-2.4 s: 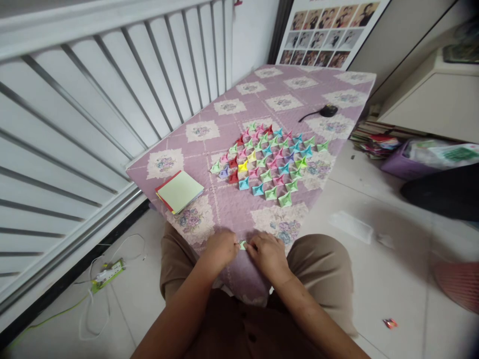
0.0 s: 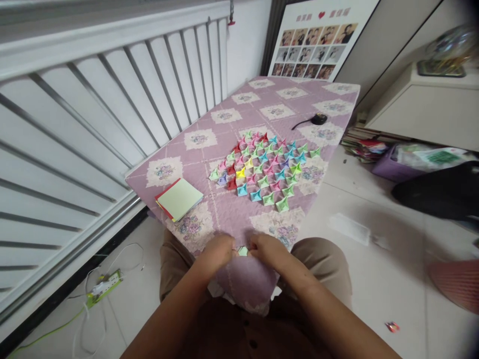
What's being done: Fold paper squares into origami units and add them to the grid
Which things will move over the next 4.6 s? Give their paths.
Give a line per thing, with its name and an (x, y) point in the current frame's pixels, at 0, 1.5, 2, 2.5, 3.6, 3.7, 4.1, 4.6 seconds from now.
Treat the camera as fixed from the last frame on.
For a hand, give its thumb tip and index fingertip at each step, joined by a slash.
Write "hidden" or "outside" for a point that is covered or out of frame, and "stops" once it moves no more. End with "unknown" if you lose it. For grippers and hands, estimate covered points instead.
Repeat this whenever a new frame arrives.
left hand: (236, 254)/(233, 252) (243, 257)/(240, 257) (238, 246)/(240, 249) (233, 246)/(235, 247) (235, 254)/(241, 251) stops
right hand: (253, 252)/(255, 251) (248, 255)/(248, 257) (253, 248)/(255, 252) (255, 248)/(256, 249) (249, 249)/(246, 250) (249, 248)/(245, 250) (251, 251)/(247, 249) (262, 252)/(259, 246)

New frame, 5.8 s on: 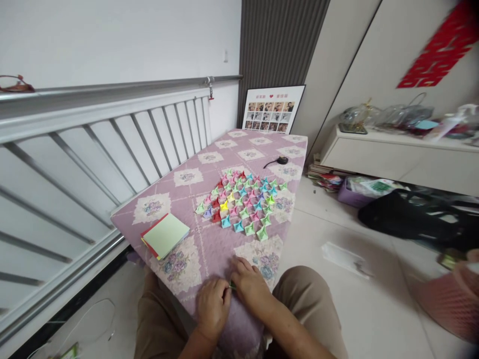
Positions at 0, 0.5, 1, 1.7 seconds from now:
light green origami unit: (232, 286) (243, 277) (244, 277) (263, 257)
left hand: (225, 288)/(228, 292) (236, 287)/(235, 289) (226, 281)/(232, 279) (215, 255)/(217, 246)
right hand: (236, 280)/(231, 281) (255, 284)/(251, 285) (250, 288)/(249, 288) (265, 265)/(265, 269)

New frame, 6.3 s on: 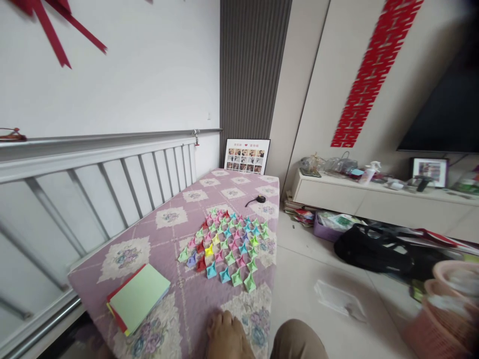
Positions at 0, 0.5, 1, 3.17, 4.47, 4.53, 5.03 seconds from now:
red paper square: (135, 296) (135, 296) (135, 296) (131, 292) (139, 293) (154, 302) (205, 353)

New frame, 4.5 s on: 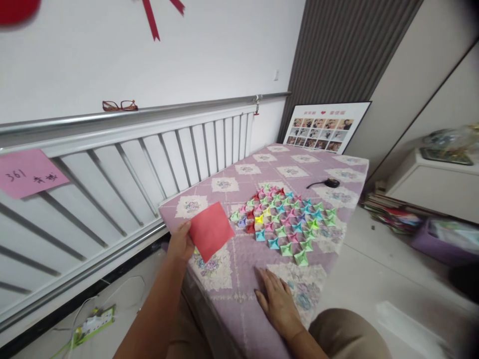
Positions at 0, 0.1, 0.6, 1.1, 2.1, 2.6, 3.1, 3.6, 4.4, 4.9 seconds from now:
red paper square: (211, 230) (221, 240) (256, 294) (251, 282) (252, 279) (251, 278) (254, 283) stops
left hand: (193, 222)/(194, 222) (202, 228)/(203, 228) (236, 271)/(233, 270) unknown
right hand: (260, 290)/(258, 270) (261, 289)/(262, 268) (271, 293)/(270, 273) (268, 295)/(263, 292) (274, 292)/(269, 286) (273, 294)/(268, 289) (272, 296)/(268, 289) stops

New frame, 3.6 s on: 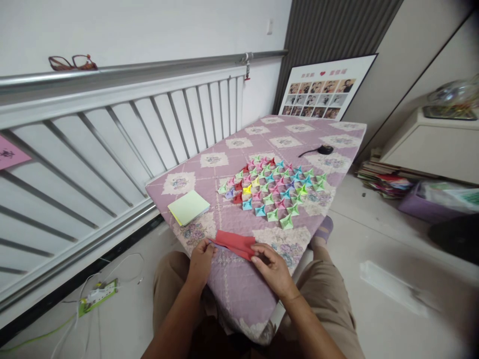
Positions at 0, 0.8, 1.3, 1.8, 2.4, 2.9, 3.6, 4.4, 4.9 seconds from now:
red paper square: (235, 244) (235, 244) (235, 242) (235, 241) (258, 236) (250, 235) (242, 242) (240, 262) (239, 255)
lavender paper square: (231, 248) (231, 249) (232, 249) (234, 253) (237, 246) (196, 206) (190, 207) stops
left hand: (214, 244)/(215, 248) (213, 243)/(214, 248) (214, 243)/(214, 248) (214, 246)/(216, 248) (216, 252)/(220, 246) (180, 216)/(182, 208) (192, 239)/(199, 226) (218, 278)/(226, 263) (223, 266)/(221, 244)
right hand: (253, 256)/(250, 250) (252, 256)/(251, 250) (252, 256)/(250, 249) (251, 254)/(249, 249) (268, 246)/(268, 244) (267, 246)/(270, 245) (258, 251)/(260, 250) (259, 278)/(253, 268) (253, 257)/(258, 244)

